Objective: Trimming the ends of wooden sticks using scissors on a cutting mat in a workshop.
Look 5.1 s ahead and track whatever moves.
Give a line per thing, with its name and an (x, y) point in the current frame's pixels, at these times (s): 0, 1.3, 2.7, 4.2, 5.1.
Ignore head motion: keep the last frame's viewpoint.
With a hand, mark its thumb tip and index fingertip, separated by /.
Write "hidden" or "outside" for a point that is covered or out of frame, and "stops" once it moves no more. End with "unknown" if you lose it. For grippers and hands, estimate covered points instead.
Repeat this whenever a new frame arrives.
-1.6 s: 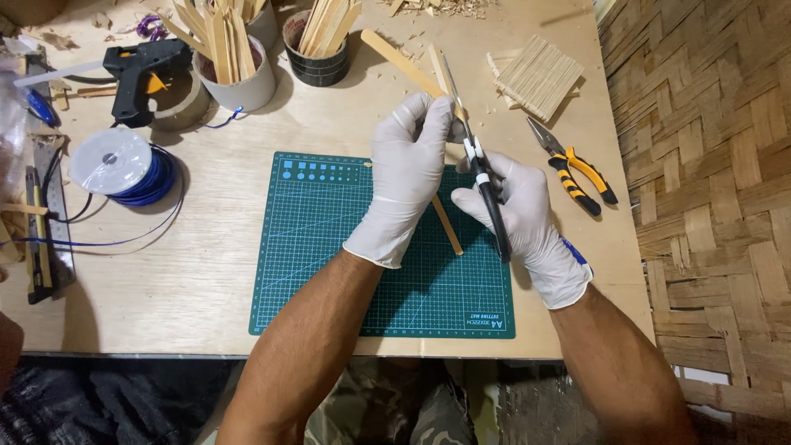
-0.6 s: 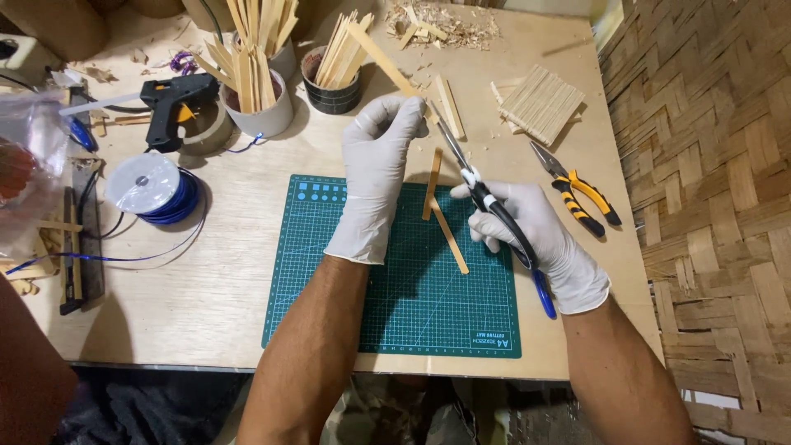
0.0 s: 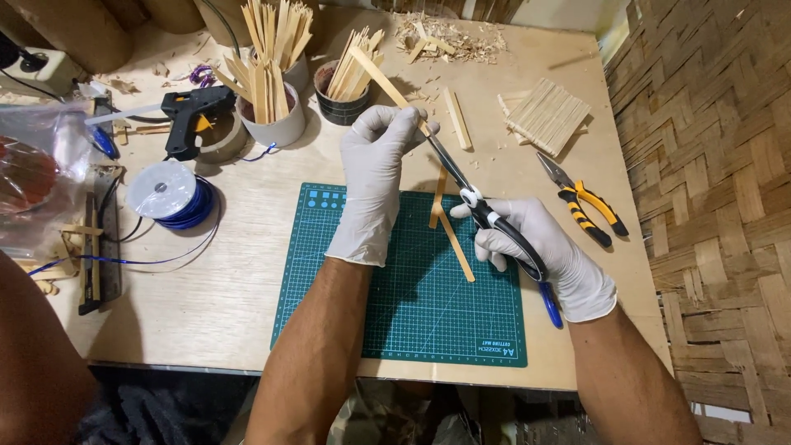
black and white scissors: (476, 204) (465, 222) (465, 222) (466, 223) (517, 213)
flat wooden craft stick: (389, 90) (391, 104) (421, 111) (431, 121) (443, 108)
left hand: (424, 107)/(418, 119) (402, 114)/(405, 129) (453, 146)/(431, 156) (459, 152)/(435, 168) (462, 133)/(471, 146)
right hand: (473, 240)/(455, 215) (459, 262)/(441, 244) (464, 264)/(449, 246) (455, 243)/(470, 246) (581, 238)/(477, 250)

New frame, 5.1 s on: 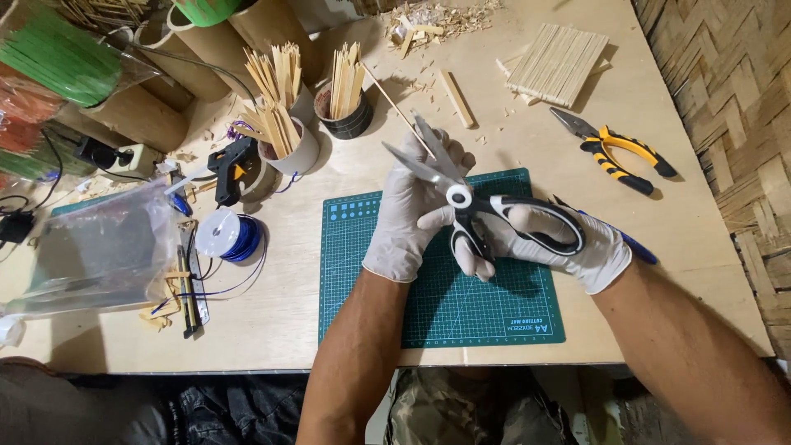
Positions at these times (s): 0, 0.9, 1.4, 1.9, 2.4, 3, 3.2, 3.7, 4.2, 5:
black and white scissors: (465, 198) (549, 114) (548, 115) (541, 118) (530, 112) (477, 157) (466, 170) (466, 168) (470, 168) (472, 171)
flat wooden craft stick: (398, 109) (451, 125) (454, 130) (462, 131) (420, 129) (388, 105) (372, 104) (383, 98) (389, 99) (404, 101)
left hand: (423, 127)/(438, 136) (469, 143)/(474, 158) (472, 144)/(477, 156) (480, 145)/(485, 159) (458, 132)/(461, 144) (422, 120)/(425, 128) (407, 117)/(412, 125) (422, 120)/(423, 125) (432, 125)/(436, 132) (448, 132)/(455, 140)
right hand: (522, 212)/(445, 239) (492, 163)/(509, 119) (491, 163)/(506, 120) (499, 158)/(513, 113) (510, 142)/(522, 108) (461, 198)/(464, 164) (453, 210)/(453, 179) (454, 208)/(455, 176) (453, 206)/(458, 170) (450, 204)/(455, 177)

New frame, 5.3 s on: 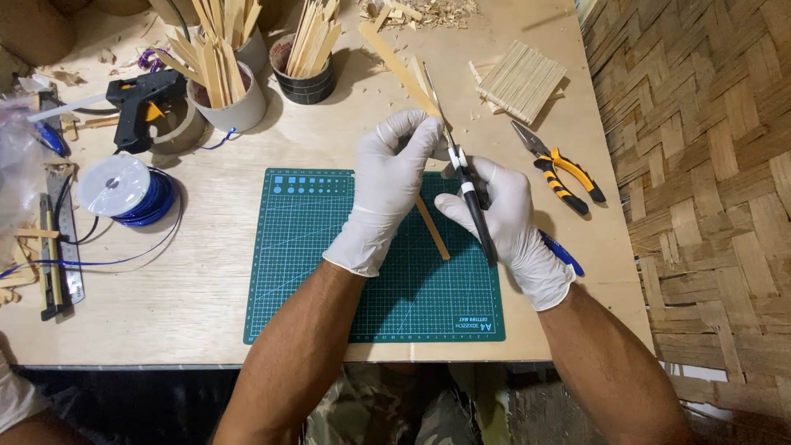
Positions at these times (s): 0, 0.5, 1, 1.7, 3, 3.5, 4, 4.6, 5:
flat wooden craft stick: (403, 74) (398, 76) (400, 81) (419, 87) (407, 60) (434, 67) (436, 60) (436, 74) (436, 77)
left hand: (445, 120)/(450, 133) (441, 119)/(447, 134) (446, 116)/(450, 133) (461, 124)/(461, 144) (422, 119)/(426, 127) (416, 111)/(422, 116) (429, 114)/(429, 121) (427, 112)/(428, 127) (426, 113)/(429, 131)
right hand: (426, 193)/(433, 162) (425, 192)/(437, 170) (448, 193)/(447, 157) (454, 193)/(459, 156) (438, 198)/(441, 161) (438, 198)/(439, 164) (435, 197)/(435, 164) (439, 197)/(434, 165) (437, 193)/(430, 168)

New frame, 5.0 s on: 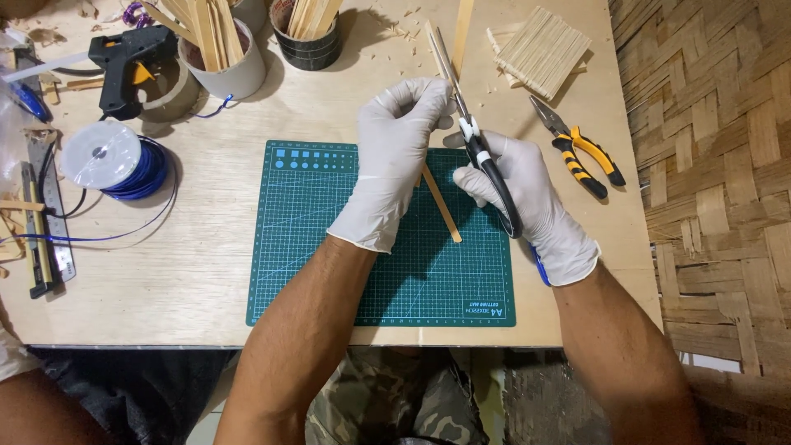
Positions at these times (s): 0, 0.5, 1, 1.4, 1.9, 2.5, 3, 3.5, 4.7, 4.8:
black and white scissors: (472, 135) (474, 137) (477, 140) (478, 139) (475, 139) (480, 138) (593, 74) (608, 74) (580, 84) (576, 84)
flat wooden craft stick: (461, 40) (454, 43) (463, 50) (463, 55) (463, 58) (455, 41) (554, 102) (560, 99) (540, 114) (538, 115)
left hand: (447, 81)/(449, 102) (445, 84)/(448, 110) (456, 92)/(456, 115) (455, 91)/(457, 113) (454, 91)/(457, 112) (446, 77)/(449, 99) (503, 155)/(503, 170) (502, 147)/(508, 136) (504, 149)/(510, 148) (504, 152)/(509, 151)
right hand: (453, 171)/(445, 143) (456, 176)/(450, 151) (460, 175)/(452, 159) (460, 174)/(461, 168) (454, 178)/(457, 162) (464, 184)/(453, 132) (542, 116)/(542, 76) (543, 96)/(560, 97) (523, 109)/(536, 104) (517, 110)/(533, 105)

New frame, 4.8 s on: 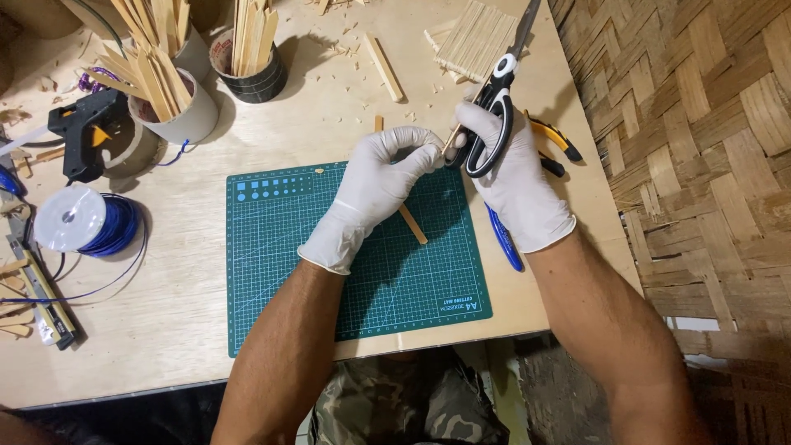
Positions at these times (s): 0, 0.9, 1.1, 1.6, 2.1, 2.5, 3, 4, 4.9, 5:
black and white scissors: (502, 73) (518, 76) (517, 73) (529, 70) (515, 63) (465, 86) (410, 159) (405, 159) (411, 149) (411, 147)
flat wooden craft stick: (471, 109) (476, 109) (479, 106) (486, 103) (477, 103) (439, 104) (239, 32) (320, 44) (328, 48) (332, 45)
left hand: (444, 150)/(450, 149) (446, 152)/(451, 150) (445, 154)/(450, 152) (446, 158)/(448, 157) (442, 168)/(453, 163) (434, 145)/(434, 153) (270, 69)/(270, 95) (348, 88)/(349, 68) (361, 93)/(361, 75) (364, 93)/(365, 75)
right hand: (451, 108)/(467, 100) (460, 103)/(480, 98) (459, 103)/(479, 97) (469, 100)/(495, 106) (460, 104)/(475, 84) (428, 128)/(443, 79) (414, 196)/(393, 181) (401, 204)/(383, 175) (401, 191)/(395, 173) (401, 190)/(395, 171)

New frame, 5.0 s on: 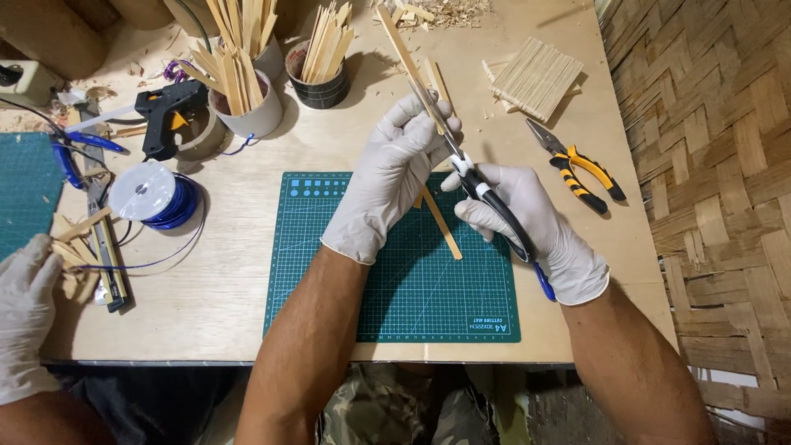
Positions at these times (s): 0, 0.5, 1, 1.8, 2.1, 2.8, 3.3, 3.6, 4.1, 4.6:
black and white scissors: (467, 171) (462, 174) (480, 160) (541, 129) (536, 133) (490, 144) (464, 167) (463, 166) (466, 164) (468, 161)
flat wooden craft stick: (412, 70) (411, 69) (367, 81) (434, 122) (433, 123) (395, 75) (390, 76) (395, 76) (394, 80) (391, 89)
left hand: (434, 116)/(436, 100) (435, 118)/(434, 92) (402, 106)/(393, 90) (480, 144)/(467, 151) (488, 147)/(472, 148) (435, 114)/(431, 116) (422, 108)/(420, 118) (426, 111)/(425, 124) (431, 111)/(428, 124) (432, 114)/(430, 128)
right hand: (453, 209)/(447, 191) (445, 216)/(442, 190) (448, 209)/(454, 170) (485, 159)/(515, 119) (484, 154)/(517, 120) (461, 180)/(467, 150) (445, 203)/(440, 172) (445, 204)/(440, 176) (448, 200)/(445, 169) (451, 198)/(451, 176)

